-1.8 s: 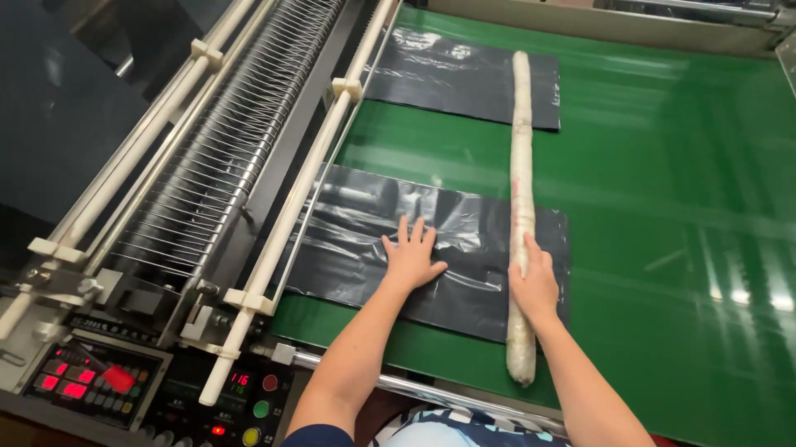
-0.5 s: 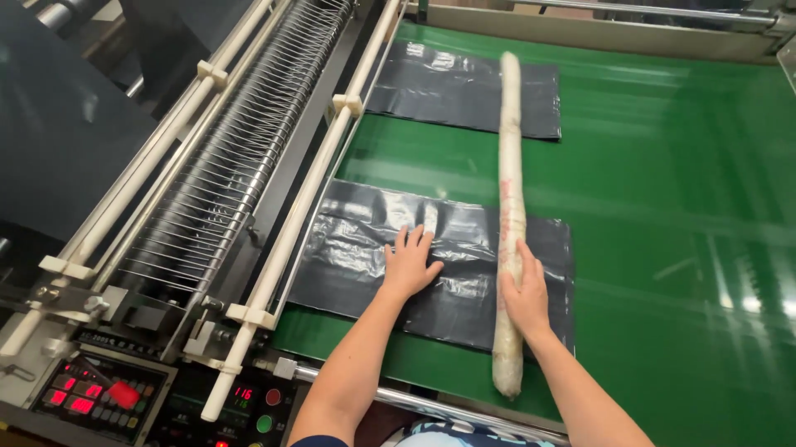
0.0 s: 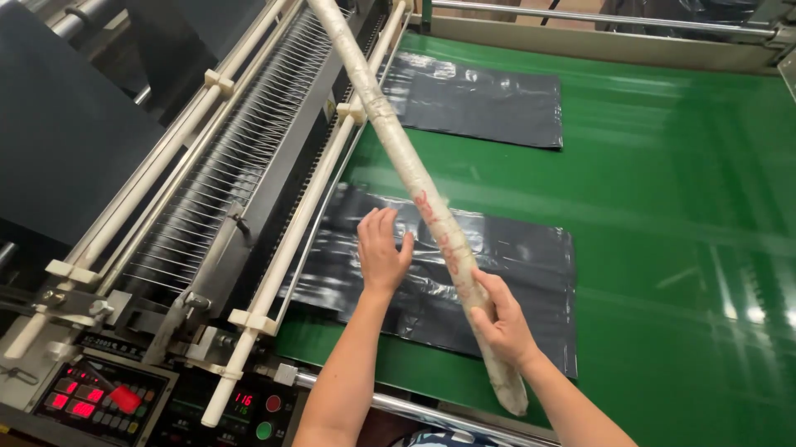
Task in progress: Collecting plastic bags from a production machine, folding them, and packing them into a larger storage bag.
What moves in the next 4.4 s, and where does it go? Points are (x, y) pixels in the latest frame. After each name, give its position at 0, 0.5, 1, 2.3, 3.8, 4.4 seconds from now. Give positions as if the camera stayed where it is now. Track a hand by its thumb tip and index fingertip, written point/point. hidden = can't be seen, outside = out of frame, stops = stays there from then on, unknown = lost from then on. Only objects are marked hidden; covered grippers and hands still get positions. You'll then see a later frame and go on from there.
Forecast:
long white wrapped stick: (419, 186) (556, 213) (603, 205) (443, 186) (468, 204) (580, 200)
left hand: (409, 235)/(395, 212) (455, 282)/(444, 248) (518, 339)/(500, 314) (408, 232)/(394, 213) (433, 249)/(420, 226) (481, 317)/(477, 292)
right hand: (472, 309)/(473, 270) (542, 277)/(559, 246) (595, 298)/(624, 252) (487, 313)/(494, 270) (489, 301)/(496, 263) (566, 291)/(588, 251)

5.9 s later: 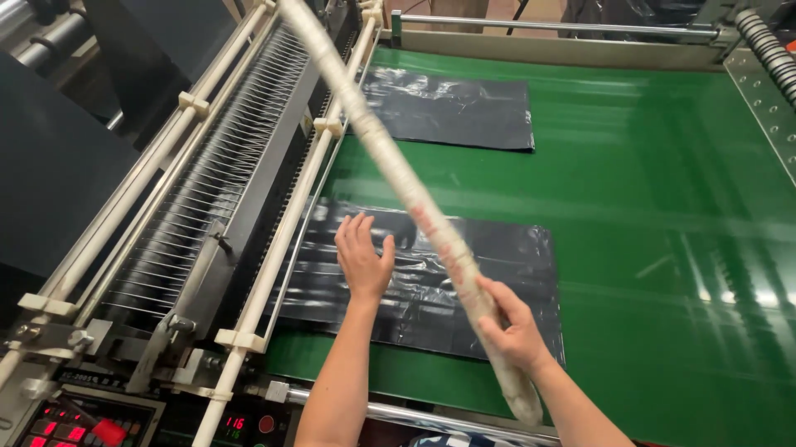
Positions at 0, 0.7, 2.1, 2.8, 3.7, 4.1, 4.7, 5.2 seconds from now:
long white wrapped stick: (415, 201) (511, 226) (474, 204) (483, 218) (426, 209) (513, 222) (420, 218) (505, 219)
left hand: (388, 238)/(371, 220) (430, 280)/(417, 254) (419, 261)/(409, 235) (419, 269)/(409, 246) (403, 246)/(394, 230) (429, 282)/(422, 257) (403, 246)/(391, 226) (420, 273)/(414, 249)
right hand: (482, 320)/(479, 281) (510, 289)/(518, 254) (499, 298)/(504, 258) (501, 295)/(505, 257) (475, 314)/(475, 277) (512, 290)/(521, 256) (473, 320)/(473, 282) (507, 291)/(516, 256)

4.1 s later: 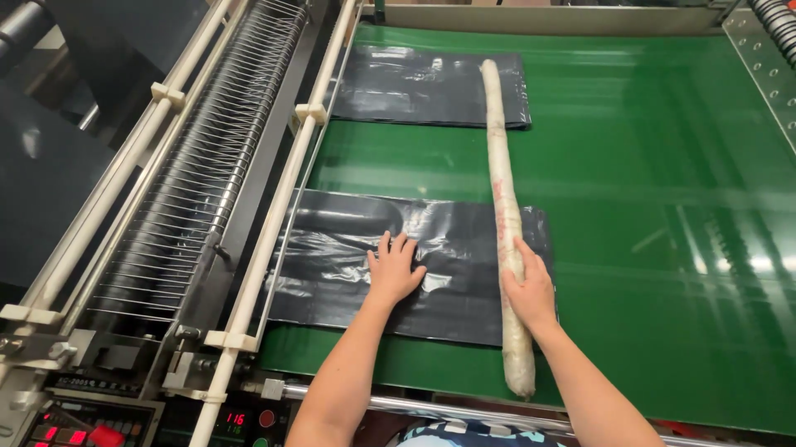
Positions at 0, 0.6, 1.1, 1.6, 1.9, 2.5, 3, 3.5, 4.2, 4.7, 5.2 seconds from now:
long white wrapped stick: (505, 205) (409, 205) (497, 202) (447, 203) (403, 196) (489, 207) (392, 197) (499, 210) (389, 200) (498, 208) (452, 198)
left hand: (423, 269)/(414, 244) (393, 235)/(379, 215) (413, 261)/(406, 237) (404, 244)/(395, 218) (388, 235)/(380, 211) (418, 267)/(413, 238) (383, 231)/(368, 209) (422, 266)/(412, 241) (391, 232)/(376, 215) (424, 266)/(413, 243) (411, 242)/(397, 220)
right hand: (507, 274)/(514, 239) (467, 306)/(466, 268) (501, 276)/(509, 240) (478, 290)/(480, 250) (462, 306)/(460, 268) (496, 276)/(502, 240) (464, 310)/(458, 275) (499, 277)/(507, 241) (460, 319)/(457, 281) (498, 280)/(508, 243) (478, 292)/(483, 252)

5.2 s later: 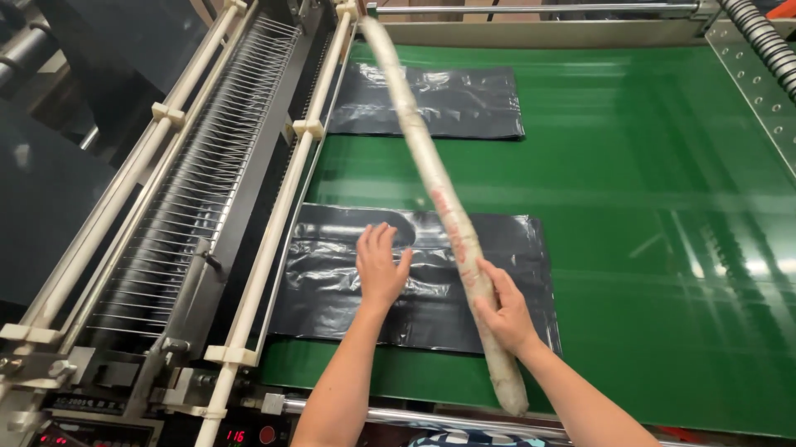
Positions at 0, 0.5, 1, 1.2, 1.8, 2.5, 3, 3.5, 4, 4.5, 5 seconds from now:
long white wrapped stick: (448, 207) (460, 205) (460, 202) (415, 200) (510, 213) (395, 212) (506, 218) (410, 205) (472, 207) (473, 202) (407, 214)
left hand: (409, 252)/(395, 231) (414, 262)/(401, 241) (417, 262)/(402, 235) (404, 251)/(386, 226) (427, 283)/(416, 254) (379, 249)/(367, 225) (417, 279)/(406, 253) (392, 248)/(375, 224) (399, 260)/(384, 236) (405, 262)/(392, 237) (384, 248)/(370, 229)
right hand: (475, 300)/(480, 260) (481, 291)/(485, 256) (480, 292)/(484, 254) (467, 306)/(465, 270) (507, 278)/(515, 246) (460, 319)/(457, 282) (506, 284)/(514, 249) (465, 313)/(465, 273) (489, 288)/(495, 252) (489, 289)/(493, 252) (464, 311)/(461, 276)

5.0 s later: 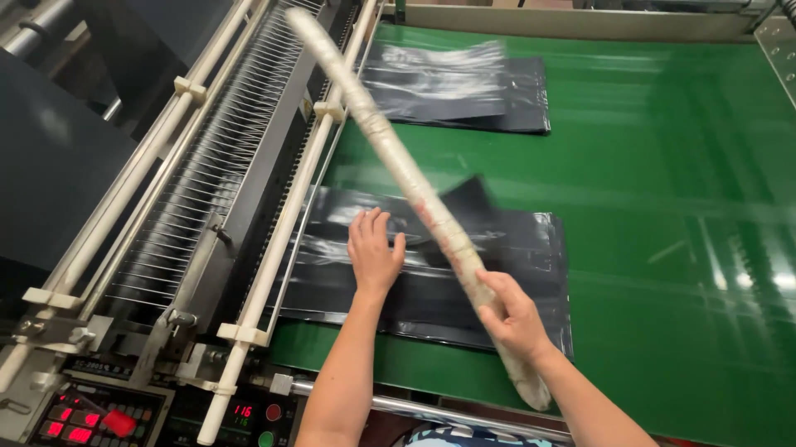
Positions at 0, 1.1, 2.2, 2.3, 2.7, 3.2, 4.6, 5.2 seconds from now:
long white wrapped stick: (427, 205) (432, 194) (403, 203) (419, 194) (516, 210) (423, 194) (402, 212) (520, 213)
left hand: (400, 237)/(387, 217) (399, 231)/(380, 206) (392, 228)/(377, 209) (403, 232)/(391, 214) (448, 284)/(443, 262) (403, 230)/(383, 204) (400, 229)/(380, 207) (440, 279)/(430, 251)
right hand: (478, 307)/(478, 272) (480, 304)/(482, 268) (481, 319)/(473, 284) (485, 312)/(480, 277) (513, 283)/(527, 247) (483, 311)/(486, 272) (469, 320)/(466, 283) (516, 280)/(529, 244)

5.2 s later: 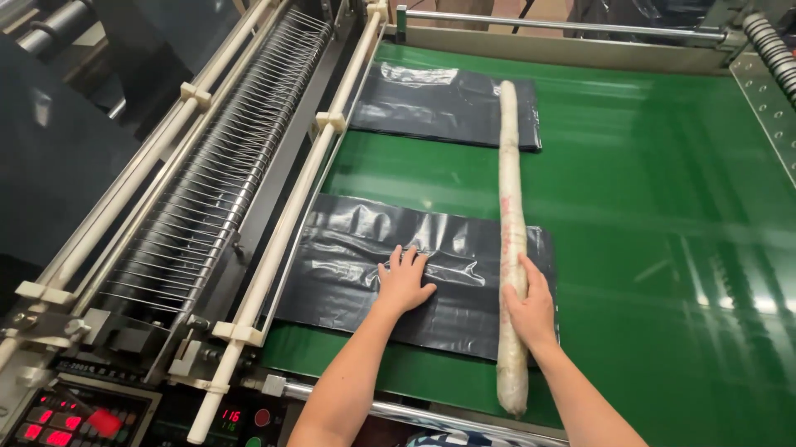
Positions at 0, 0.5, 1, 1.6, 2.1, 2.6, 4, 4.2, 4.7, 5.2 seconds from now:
long white wrapped stick: (512, 223) (405, 213) (507, 222) (431, 207) (446, 222) (650, 218) (700, 268) stops
left hand: (433, 287)/(425, 260) (387, 237)/(373, 217) (431, 281)/(423, 254) (398, 241)/(387, 223) (496, 267)/(478, 253) (725, 298)/(694, 281) (730, 311)/(681, 273) (596, 282)/(582, 260) (445, 293)/(424, 265) (422, 269)/(408, 248)
right hand: (507, 289)/(521, 254) (464, 325)/(464, 288) (506, 293)/(517, 257) (476, 314)/(480, 275) (531, 363)/(526, 324) outside outside (678, 419)/(661, 396) (536, 292)/(545, 303) (520, 299)/(521, 301)

